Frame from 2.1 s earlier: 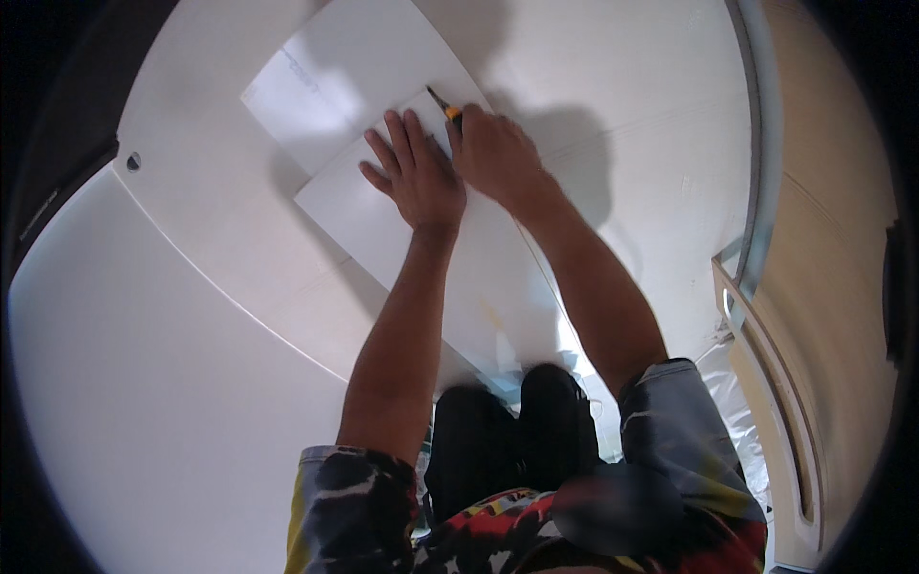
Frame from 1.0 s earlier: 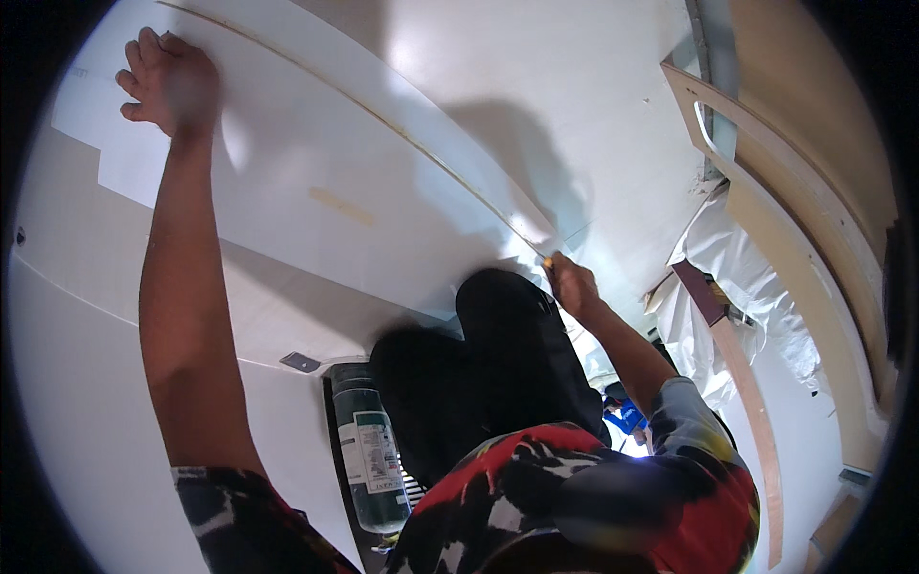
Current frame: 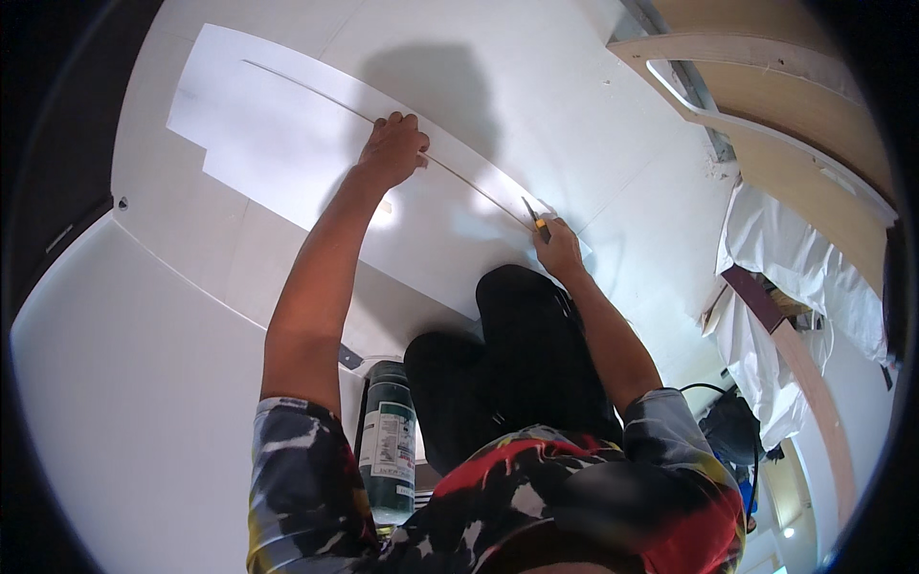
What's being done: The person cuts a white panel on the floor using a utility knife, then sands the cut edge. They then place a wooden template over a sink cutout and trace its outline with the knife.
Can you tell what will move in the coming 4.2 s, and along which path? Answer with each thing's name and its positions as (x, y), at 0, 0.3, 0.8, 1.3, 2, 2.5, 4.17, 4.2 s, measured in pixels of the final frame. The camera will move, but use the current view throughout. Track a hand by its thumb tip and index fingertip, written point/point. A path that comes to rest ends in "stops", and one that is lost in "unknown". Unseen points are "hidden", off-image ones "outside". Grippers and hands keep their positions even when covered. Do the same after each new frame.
yellow and black utility knife: (540, 225) (533, 220) (535, 214) (535, 217) (477, 151) (525, 160) (487, 301) (493, 300)
white laminated plywood panel: (368, 194) (366, 195) (368, 189) (372, 188) (370, 192) (371, 194) (371, 277) (372, 276)
left hand: (420, 165)/(417, 150) (412, 150)/(414, 141) (412, 175)/(379, 145) (415, 177)/(381, 143) (417, 176)/(382, 143) (417, 180)/(386, 143) (299, 259)/(301, 253) (301, 258)/(304, 253)
right hand: (534, 234)/(540, 227) (533, 225)/(534, 216) (531, 222)/(532, 213) (528, 223)/(535, 215) (469, 168)/(481, 156) (537, 163)/(536, 150) (493, 297)/(474, 284) (503, 297)/(484, 283)

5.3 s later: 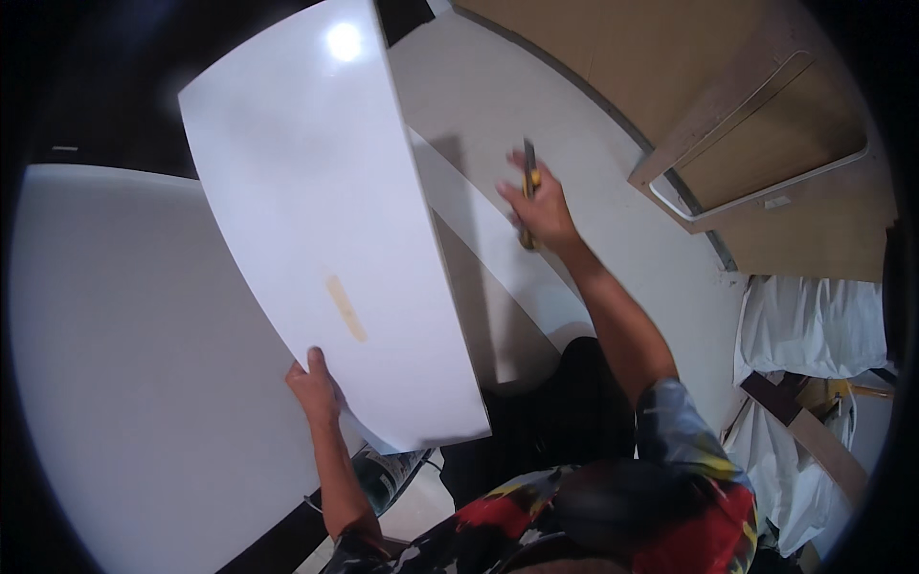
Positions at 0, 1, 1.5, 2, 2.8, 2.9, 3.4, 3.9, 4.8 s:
yellow and black utility knife: (530, 187) (730, 378) (597, 346) (578, 341) (590, 258) (590, 254) (592, 258) (602, 273) (418, 159)
white laminated plywood panel: (337, 251) (412, 286) (467, 274) (461, 274) (462, 270) (462, 269) (462, 265) (448, 252) (428, 224)
left hand: (316, 345)/(323, 347) (354, 318)/(376, 323) (412, 295)/(428, 305) (407, 281)/(420, 295) (475, 324)/(445, 334) (476, 326)/(444, 334) (470, 324)/(446, 321) (411, 177)/(395, 173) (417, 184)/(403, 180)
right hand: (504, 186)/(515, 162) (719, 393)/(736, 357) (574, 339)/(581, 345) (559, 336)/(566, 342) (570, 273)/(591, 260) (570, 273)/(593, 257) (573, 276)/(597, 258) (581, 283)/(605, 266) (418, 162)/(426, 163)

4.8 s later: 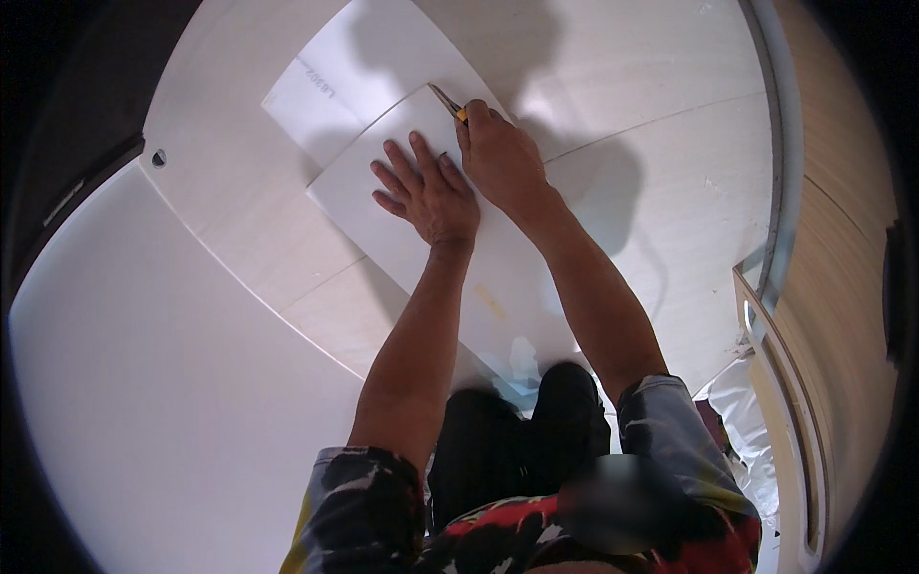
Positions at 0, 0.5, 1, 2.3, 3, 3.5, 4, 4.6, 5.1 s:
yellow and black utility knife: (459, 115) (457, 107) (468, 124) (576, 304) (606, 374) (609, 376) (513, 163) (447, 93) (437, 87)
white laminated plywood panel: (471, 265) (475, 266) (475, 270) (510, 305) (507, 305) (510, 310) (480, 269) (476, 263) (473, 259)
left hand: (446, 159)/(412, 136) (448, 158)/(413, 136) (443, 155)/(412, 131) (520, 253)/(497, 233) (513, 250)/(492, 236) (521, 255)/(493, 232) (523, 263)/(496, 240) unknown
right hand: (461, 125)/(476, 126) (454, 116)/(470, 116) (473, 140)/(486, 136) (578, 310)/(583, 306) (605, 376)/(610, 375) (608, 378)/(612, 377) (513, 181)/(524, 177) (448, 105)/(466, 104) (456, 117)/(458, 104)

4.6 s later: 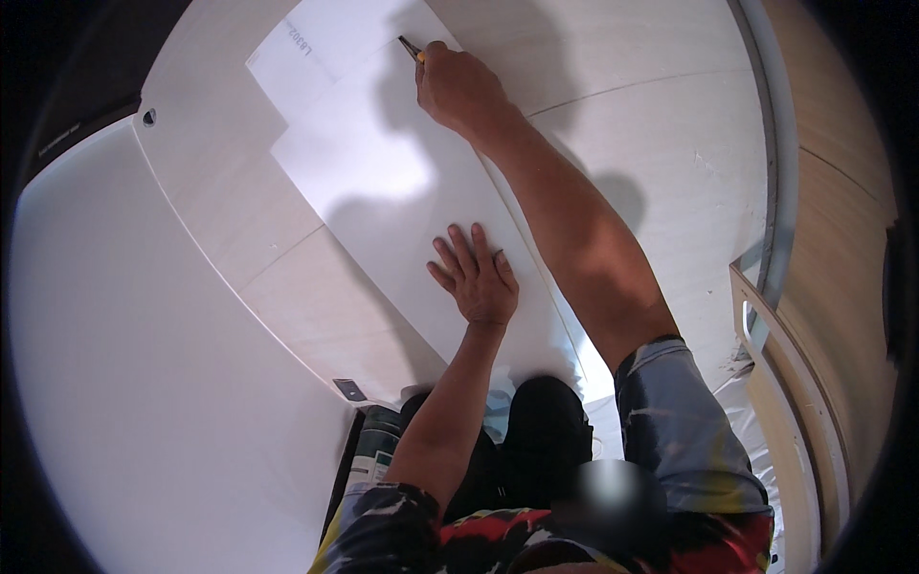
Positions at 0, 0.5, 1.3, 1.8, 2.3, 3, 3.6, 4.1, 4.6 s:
yellow and black utility knife: (419, 56) (410, 51) (530, 245) (573, 350) (582, 389) (611, 374) (427, 56) (417, 39) (489, 158)
white laminated plywood panel: (442, 245) (439, 240) (463, 266) (471, 289) (475, 297) (470, 283) (439, 238) (440, 232) (457, 251)
right hand: (419, 66)/(438, 69) (427, 80)/(431, 72) (530, 257)/(540, 255) (573, 355)/(579, 354) (583, 391)/(589, 390) (602, 372)/(607, 372) (429, 69)/(447, 71) (418, 56)/(436, 57) (487, 173)/(501, 169)

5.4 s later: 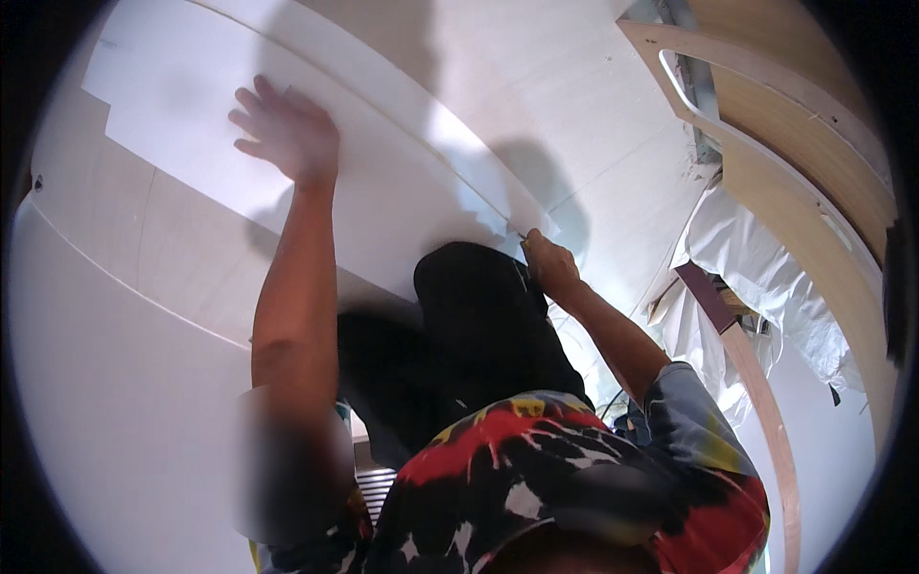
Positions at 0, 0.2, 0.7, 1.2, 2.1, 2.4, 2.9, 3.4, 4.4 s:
yellow and black utility knife: (526, 241) (538, 251) (305, 6) outside (471, 143) (450, 137) (470, 148) (521, 505) (661, 541)
white laminated plywood panel: (319, 165) (315, 164) (273, 128) (285, 135) (304, 147) (321, 155) (316, 159) (336, 421) outside
right hand: (525, 248)/(534, 247) (536, 255)/(545, 254) (304, 23)/(313, 17) outside (451, 158)/(468, 152) (440, 140)/(458, 135) (456, 160)/(473, 158) (460, 538)/(480, 494) (649, 569)/(632, 546)

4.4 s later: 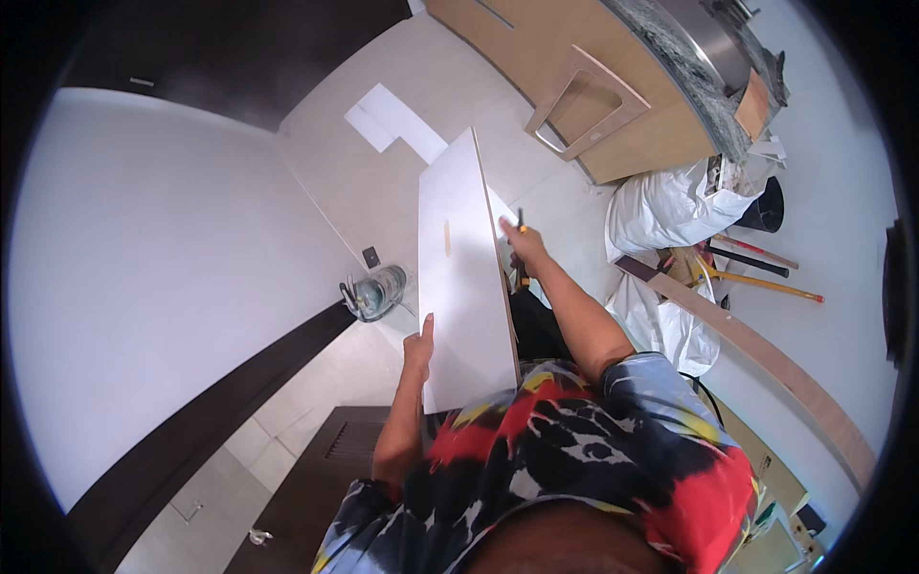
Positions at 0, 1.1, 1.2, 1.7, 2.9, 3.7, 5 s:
yellow and black utility knife: (521, 241) (512, 275) (512, 261) (489, 219) (681, 123) (755, 177) hidden
white laminated plywood panel: (459, 273) (459, 306) (460, 294) (488, 166) (559, 190) (549, 46) (562, 16)
thin white laminate trimming: hidden hidden hidden (573, 109) (643, 148) hidden hidden
left hand: (429, 316)/(436, 339) (427, 336)/(429, 362) (421, 312)/(415, 335) (445, 296)/(428, 258) (438, 335)/(436, 315) (391, 165)/(394, 145) (489, 10)/(478, 19)
right hand: (499, 222)/(502, 241) (507, 241)/(506, 254) (495, 244)/(498, 256) (470, 222)/(483, 229) (686, 122)/(690, 121) (749, 175)/(760, 180) outside

